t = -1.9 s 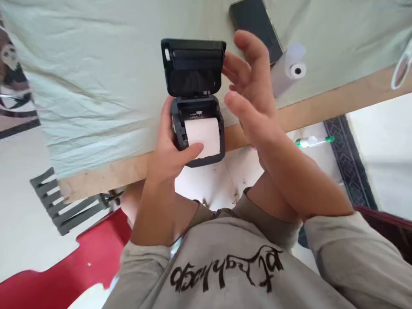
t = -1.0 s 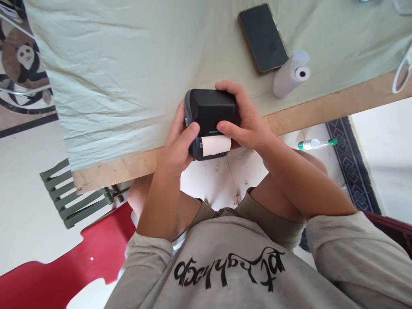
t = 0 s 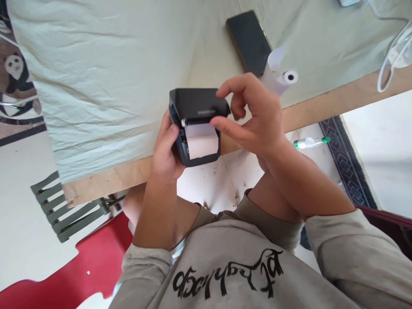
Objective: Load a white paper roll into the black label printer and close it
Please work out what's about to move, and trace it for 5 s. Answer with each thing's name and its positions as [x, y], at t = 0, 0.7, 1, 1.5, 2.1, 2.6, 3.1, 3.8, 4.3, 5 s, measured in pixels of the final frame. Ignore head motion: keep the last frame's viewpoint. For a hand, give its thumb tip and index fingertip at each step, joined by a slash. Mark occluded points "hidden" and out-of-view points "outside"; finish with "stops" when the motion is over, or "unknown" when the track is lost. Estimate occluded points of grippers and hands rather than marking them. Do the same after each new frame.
white paper roll with wide black core: [201, 137] [202, 131] [251, 89] [239, 100] [234, 101] stops
white paper roll with narrow core: [281, 81] [281, 81] [281, 81] [281, 81] [281, 81] [296, 67] [292, 75] [290, 73] [232, 103] [193, 139]
left hand: [168, 117]/[187, 111] [175, 121]/[191, 111] [172, 118]/[187, 111] [172, 116]/[190, 113] [170, 119]/[189, 115] [170, 119]/[189, 111] [171, 120]/[190, 113] [174, 119]/[190, 111] [190, 130]/[190, 111] [198, 141]/[185, 111]
right hand: [210, 122]/[213, 99] [213, 134]/[202, 122] [260, 83]/[248, 85] [229, 111]/[232, 100] [284, 91]/[299, 60] [292, 74]/[302, 51] [295, 71]/[291, 69] [294, 72]/[290, 68] [236, 121]/[235, 73] [207, 161]/[210, 156]

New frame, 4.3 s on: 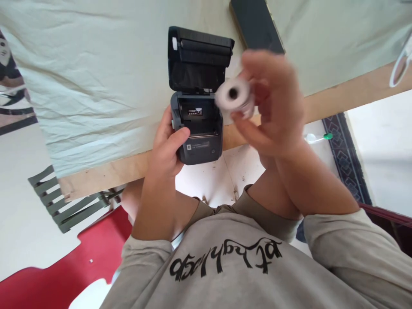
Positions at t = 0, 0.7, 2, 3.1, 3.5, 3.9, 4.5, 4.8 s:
black label printer: [198, 119] [194, 120] [197, 133] [195, 126] [195, 122] stops
white paper roll with narrow core: [236, 96] [197, 133] [202, 159] [199, 149] [199, 129] [202, 130] [286, 77] [280, 83]
left hand: [188, 125]/[188, 104] [197, 137]/[183, 103] [196, 142]/[188, 111] [162, 111]/[182, 104] [175, 117]/[186, 103] [175, 117]/[188, 109] [174, 112]/[190, 108] [174, 112]/[189, 107]
right hand: [238, 116]/[240, 61] [205, 158]/[209, 153] [208, 147]/[207, 99] [207, 137]/[217, 102] [210, 110]/[205, 108] [212, 133]/[199, 115] [273, 91]/[279, 74] [278, 93]/[306, 40]

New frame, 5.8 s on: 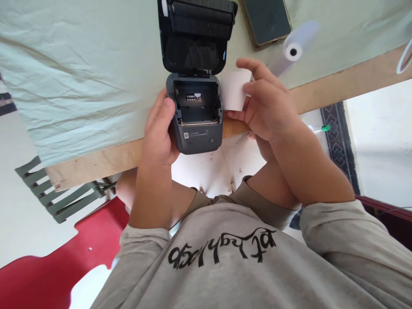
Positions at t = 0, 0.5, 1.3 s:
white paper roll with wide black core: [241, 81] [248, 87] [203, 91]
left hand: [167, 95]/[185, 86] [163, 100]/[184, 88] [184, 102]/[189, 88]

